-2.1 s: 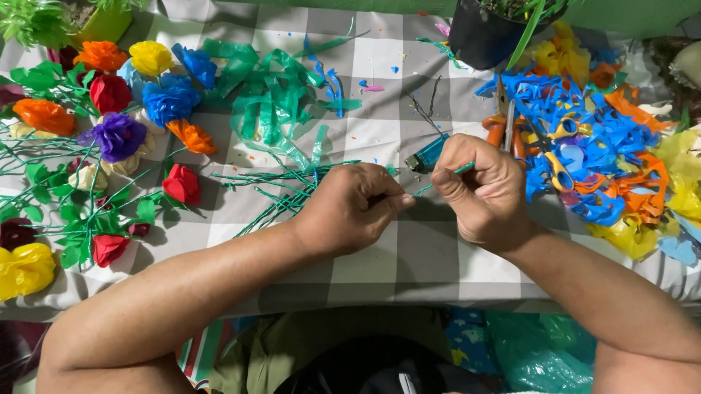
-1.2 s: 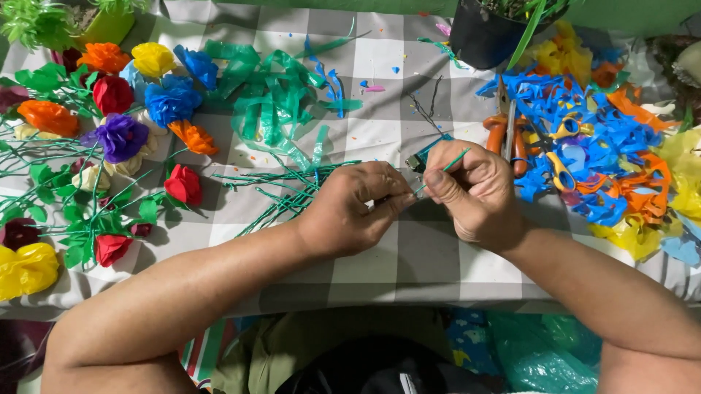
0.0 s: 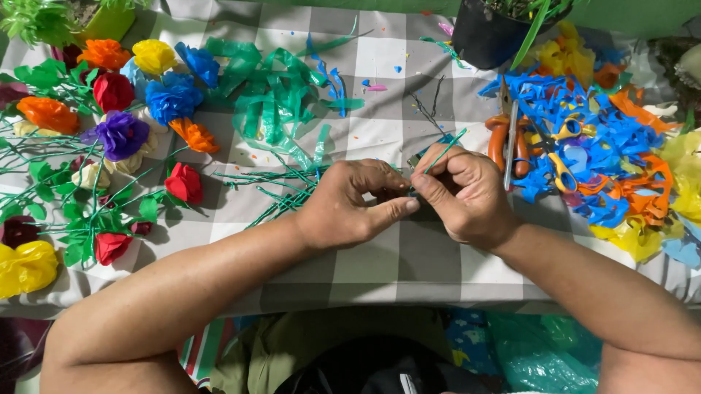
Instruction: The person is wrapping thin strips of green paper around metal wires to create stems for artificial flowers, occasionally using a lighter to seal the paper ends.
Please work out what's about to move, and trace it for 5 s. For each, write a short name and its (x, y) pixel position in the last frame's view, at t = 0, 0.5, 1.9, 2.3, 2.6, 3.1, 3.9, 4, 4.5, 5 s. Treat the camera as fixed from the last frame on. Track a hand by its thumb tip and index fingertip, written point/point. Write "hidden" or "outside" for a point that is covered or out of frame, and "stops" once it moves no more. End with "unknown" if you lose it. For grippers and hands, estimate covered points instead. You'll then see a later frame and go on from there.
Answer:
green wrapped wire stem: (437, 160) (433, 169) (440, 171) (440, 170) (442, 163) (391, 116) (425, 140) (425, 141) (418, 147) (416, 146)
blue lighter: (425, 153) (425, 153) (425, 153) (425, 153) (425, 153) (432, 159) (432, 170) (429, 175) (434, 162) (418, 182)
left hand: (412, 203)/(410, 190) (403, 196)/(408, 199) (406, 195)/(405, 205) (404, 194)/(404, 202) (393, 181)/(398, 190) (360, 147)/(361, 151) (391, 173)/(390, 188) (398, 175)/(395, 186) (388, 178)/(384, 188) (376, 181)/(366, 191)
right hand: (413, 173)/(427, 190) (420, 178)/(415, 175) (435, 165)/(433, 178) (431, 161)/(448, 186) (443, 149)/(454, 172) (433, 165)/(428, 146) (437, 148)/(425, 170) (429, 152)/(416, 173) (439, 139)/(422, 165) (415, 156)/(405, 189)

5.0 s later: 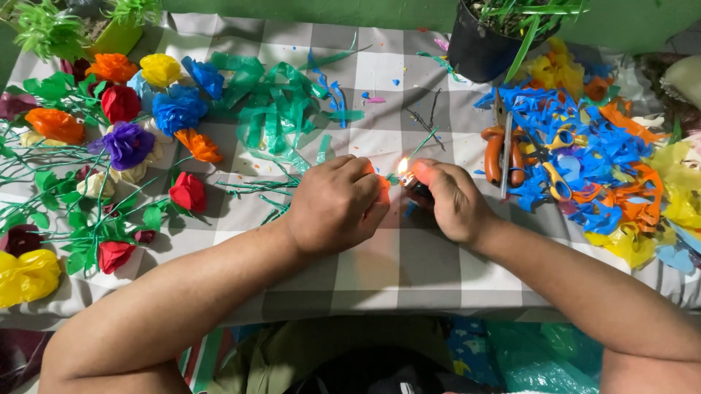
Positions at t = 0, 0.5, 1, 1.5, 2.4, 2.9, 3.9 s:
green wrapped wire stem: (415, 154) (421, 155) (424, 160) (417, 159) (410, 188) (412, 195) (407, 191)
blue lighter: (418, 189) (440, 163) (450, 155) (439, 160) (442, 199) (446, 208) (449, 197)
left hand: (377, 188)/(367, 198) (391, 181)/(388, 197) (393, 188)/(389, 199) (385, 186)/(384, 197) (387, 202)/(376, 204) (409, 198)/(402, 198) (404, 201)/(408, 202)
right hand: (414, 165)/(405, 197) (450, 142)/(429, 169) (462, 142)/(438, 160) (447, 136)/(427, 163) (442, 193)/(425, 182) (416, 201)/(418, 199) (412, 188)/(416, 193)

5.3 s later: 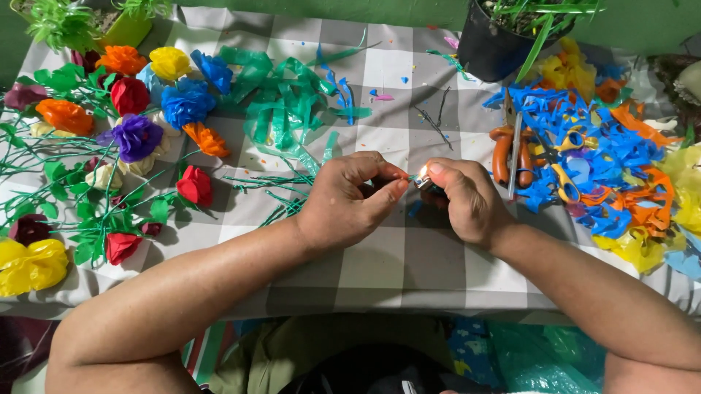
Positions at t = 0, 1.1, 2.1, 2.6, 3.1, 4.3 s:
green wrapped wire stem: (403, 178) (429, 182) (419, 201) (416, 190) (418, 156) hidden
blue lighter: (429, 185) (481, 179) (447, 226) (460, 175) (487, 165) (459, 183)
left hand: (399, 182)/(402, 181) (407, 197)/(406, 200) (407, 206)/(407, 208) (401, 194)/(398, 199) (372, 147)/(372, 124) (282, 105)/(295, 114)
right hand: (430, 167)/(434, 203) (427, 206)/(447, 153) (424, 229)/(411, 200) (426, 185)/(429, 186) (451, 163)/(452, 167) (441, 153)/(433, 141)

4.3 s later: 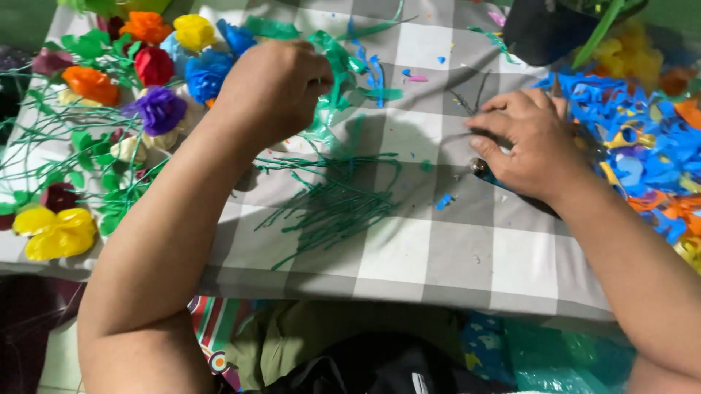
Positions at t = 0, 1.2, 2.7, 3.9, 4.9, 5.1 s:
blue lighter: (493, 175) (511, 173) stops
translucent green strip: hidden (454, 170) (452, 130) (420, 143) hidden hidden
thin dark wire: (462, 103) (462, 103) (462, 103) (478, 112) (429, 184) (423, 167)
left hand: (308, 80)/(321, 91) (436, 181)/(425, 185) (399, 135)/(402, 125) (410, 147)/(410, 151) (438, 177)/(433, 176) (428, 163)/(417, 170)
right hand: (474, 141)/(467, 127) (464, 191)/(455, 133) (518, 123)/(510, 138) (493, 128)/(498, 129) (460, 174)/(469, 180) (553, 111)/(567, 129)

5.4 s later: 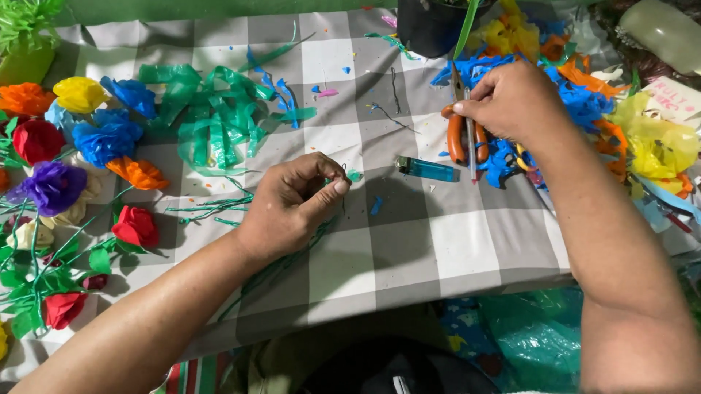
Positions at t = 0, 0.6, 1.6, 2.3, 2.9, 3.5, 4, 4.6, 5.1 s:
blue lighter: (426, 169) hidden (416, 139) (416, 162) (415, 160) (413, 159) (415, 159) hidden hidden
thin dark wire: (344, 189) (359, 213) hidden (357, 194) (358, 193) (358, 193) (359, 194) (350, 197) (354, 186)
translucent glue stick: (471, 137) (370, 187) (349, 166) (364, 175) (367, 172) (366, 173) (370, 174) (353, 163) (371, 185)
left hand: (345, 184)/(340, 192) (370, 210)/(365, 212) (350, 187)/(345, 189) (352, 203)/(354, 201) (349, 202)/(352, 202) (349, 202)/(352, 202) (350, 203)/(353, 202) (352, 190)/(346, 200) (356, 185)/(356, 192)
right hand: (459, 106)/(471, 111) (391, 157)/(397, 158) (421, 122)/(404, 131) (411, 138)/(409, 161) (408, 139)/(407, 162) (407, 139)/(406, 164) (409, 140)/(405, 166) (422, 112)/(418, 106) (396, 166)/(392, 158)

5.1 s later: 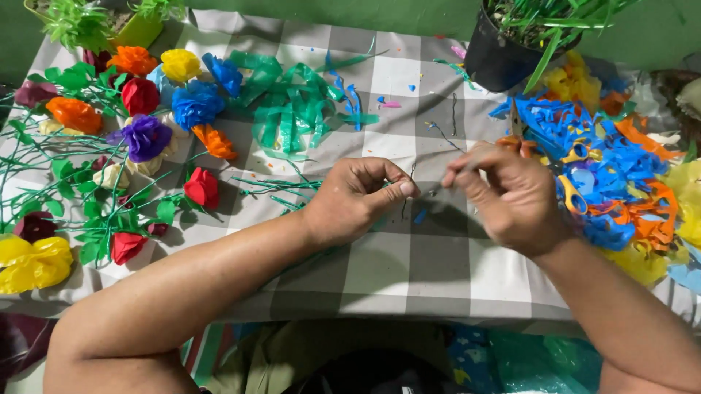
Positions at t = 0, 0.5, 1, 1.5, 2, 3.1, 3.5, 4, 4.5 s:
thin dark wire: (409, 189) (406, 199) (404, 199) (407, 190) (409, 188) (407, 190) (425, 187) (430, 198) (443, 180)
translucent glue stick: (451, 181) (443, 187) (445, 191) (445, 190) (444, 197) (517, 153) stops
left hand: (411, 188)/(409, 195) (414, 194)/(409, 198) (414, 195)/(406, 198) (412, 193)/(403, 195) (409, 192)/(401, 193) (413, 186)/(406, 184) (406, 174)/(415, 165) (360, 140)/(406, 145) (364, 198)/(369, 199)
right hand: (454, 178)/(452, 170) (431, 183)/(429, 180) (430, 186)/(431, 187) (432, 185)/(431, 186) (427, 190)/(426, 192) (422, 187)/(425, 181) (418, 195)/(426, 203) (437, 202)/(438, 203) (441, 188)/(447, 191)

